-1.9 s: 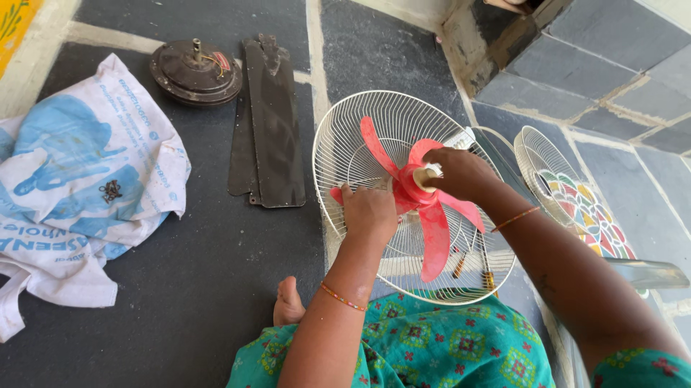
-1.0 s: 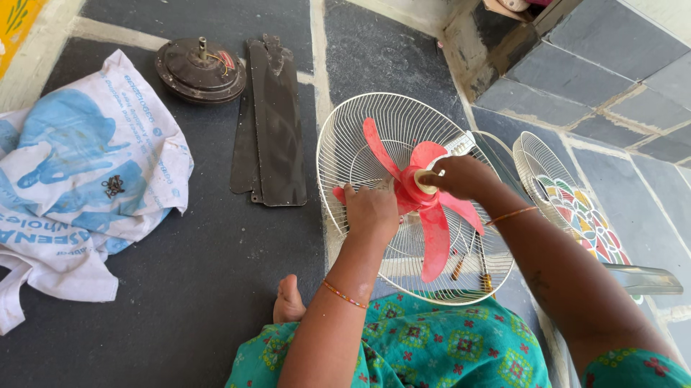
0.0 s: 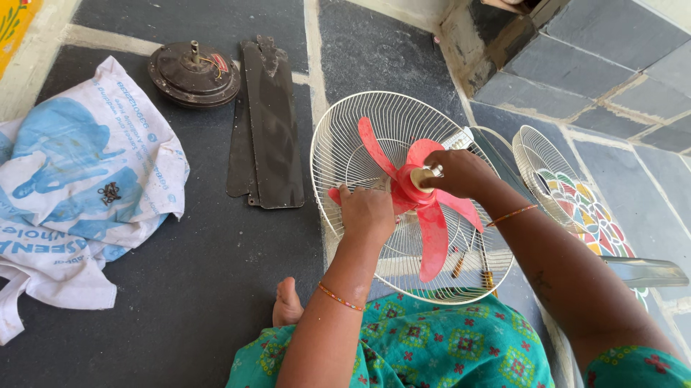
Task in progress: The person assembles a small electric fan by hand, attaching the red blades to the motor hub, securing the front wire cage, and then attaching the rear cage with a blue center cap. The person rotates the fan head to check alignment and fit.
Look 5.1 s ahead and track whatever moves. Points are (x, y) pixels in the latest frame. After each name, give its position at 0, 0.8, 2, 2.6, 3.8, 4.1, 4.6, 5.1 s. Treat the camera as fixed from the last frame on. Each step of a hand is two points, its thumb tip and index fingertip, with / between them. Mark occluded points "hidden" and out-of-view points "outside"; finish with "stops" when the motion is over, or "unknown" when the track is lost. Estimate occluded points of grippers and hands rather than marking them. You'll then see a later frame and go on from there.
left hand: (395, 217)/(382, 207) (394, 217)/(382, 207) (394, 218)/(380, 207) (395, 221)/(381, 202) (393, 217)/(382, 203) (394, 215)/(385, 190) (389, 215)/(381, 205) (388, 212)/(382, 196)
right hand: (423, 181)/(430, 167) (419, 178)/(431, 172) (420, 181)/(428, 170) (429, 191)/(417, 175) (424, 181)/(426, 175) (426, 188)/(420, 172) (424, 184)/(424, 176) (415, 181)/(434, 181)

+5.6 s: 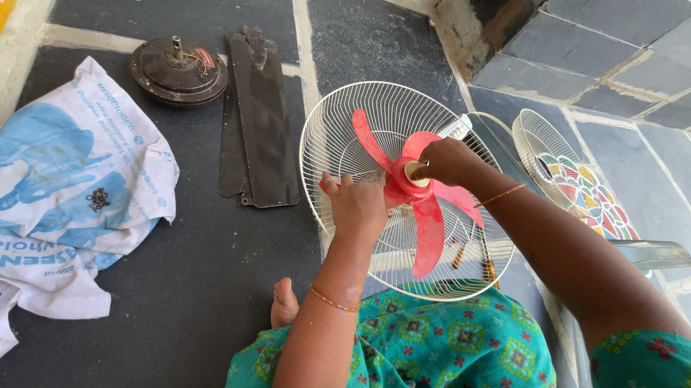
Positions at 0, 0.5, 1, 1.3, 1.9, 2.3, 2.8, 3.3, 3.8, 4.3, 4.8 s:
fan with red blades and white rear cage: (406, 189) (408, 192) (407, 190) (407, 189) (408, 190) (408, 190) (407, 187) (407, 186) (407, 183) (395, 186) (386, 186)
cream blade lock knob: (416, 172) (417, 175) (416, 174) (416, 173) (417, 175) (415, 174) (416, 171) (417, 171) (431, 166) stops
left hand: (383, 207)/(377, 196) (372, 194)/(372, 189) (376, 196)/(371, 193) (376, 198)/(371, 198) (377, 199)/(370, 190) (376, 196)/(371, 190) (376, 196)/(372, 190) (378, 197)/(370, 192) (382, 201)/(371, 184) (403, 198)/(374, 179) (356, 186)/(342, 185)
right hand: (415, 178)/(426, 168) (425, 186)/(417, 166) (415, 177)/(429, 176) (417, 177)/(420, 168) (411, 173)/(420, 169) (408, 172)/(435, 177) (415, 175)/(419, 165) (419, 183)/(418, 161) (553, 194)/(563, 189) (494, 199)/(497, 193) (487, 202)/(488, 195)

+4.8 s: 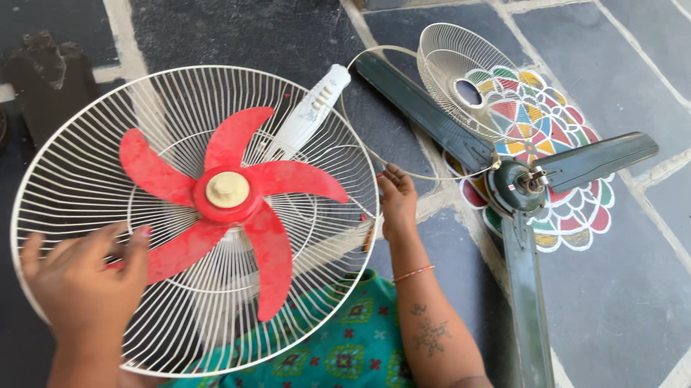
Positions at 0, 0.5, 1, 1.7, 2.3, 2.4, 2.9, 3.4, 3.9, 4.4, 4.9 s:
fan with red blades and white rear cage: (216, 210) (220, 204) (233, 208) (241, 203) (243, 189) (241, 190) (215, 204) (209, 209) (214, 207) (193, 209) (195, 205)
left hand: (140, 238)/(123, 240) (147, 264)/(123, 257) (130, 268)/(111, 260) (106, 271)/(91, 262) (103, 267)/(91, 257) (105, 268)/(87, 257) (96, 278)/(90, 265) (71, 293)/(71, 285) (62, 279)/(59, 256) (7, 288)/(3, 253) (8, 283)/outside
right hand: (382, 177)/(387, 166) (377, 178)/(383, 168) (388, 170)/(379, 163) (394, 171)/(383, 165) (384, 183)/(383, 181) (381, 184)/(381, 187) (379, 180)/(372, 198) (357, 188)/(355, 175) (348, 201)/(354, 175) (331, 215)/(336, 186) (331, 213)/(329, 201)

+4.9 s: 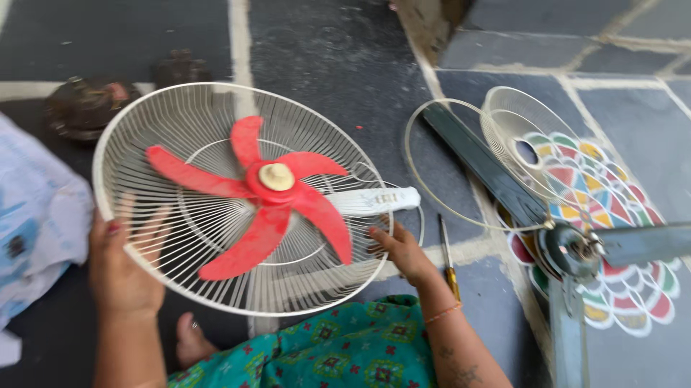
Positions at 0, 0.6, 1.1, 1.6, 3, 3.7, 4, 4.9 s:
fan with red blades and white rear cage: (259, 198) (260, 200) (250, 198) (271, 193) (213, 224) (196, 250) (218, 225) (253, 210)
white front grille with blue center cap: (536, 147) (536, 147) (536, 147) (536, 147) (479, 38) (283, 164) (277, 175) (285, 190)
left hand: (116, 229)/(105, 188) (218, 249)/(144, 212) (204, 250)/(167, 224) (225, 243)/(192, 222) (186, 245)/(159, 219) (115, 254)/(69, 210) (169, 242)/(84, 218) (165, 237)/(111, 216)
right hand: (372, 231)/(371, 219) (401, 214)/(408, 203) (461, 212)/(457, 207) (519, 184)/(554, 173) (580, 94)/(572, 107) (465, 177)/(453, 178) (421, 192)/(407, 193) (407, 198)/(400, 200)

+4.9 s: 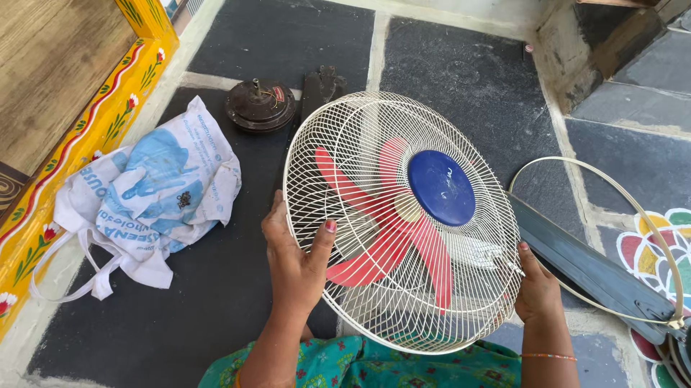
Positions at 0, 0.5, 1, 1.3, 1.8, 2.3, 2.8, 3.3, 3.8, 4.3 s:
fan with red blades and white rear cage: (397, 222) (401, 221) (397, 222) (399, 223) (399, 223) (400, 220) (392, 219) (381, 211) (394, 209) (399, 208)
white front grille with blue center cap: (419, 210) (418, 213) (414, 212) (414, 213) (414, 212) (412, 208) (404, 205) (392, 200) (400, 199) (403, 199)
thin cream grille retaining ring: (595, 239) (595, 239) (595, 239) (595, 239) (595, 239) (595, 239) (595, 239) (595, 239) (595, 239) (612, 225)
left hand: (328, 227)/(290, 200) (342, 228)/(295, 188) (331, 228)/(292, 186) (334, 230)/(299, 184) (340, 233)/(311, 184) (346, 237)/(314, 188) (336, 227)/(301, 182) (320, 225)/(291, 187) (306, 217)/(282, 189) (302, 210)/(283, 177)
right hand: (524, 245)/(511, 245) (523, 248)/(511, 248) (525, 250)/(511, 251) (526, 248)/(510, 247) (525, 247)/(510, 245) (525, 241)/(512, 236) (528, 236)/(510, 237) (529, 232)/(512, 236) (575, 269)/(572, 279) (590, 274)/(582, 281)

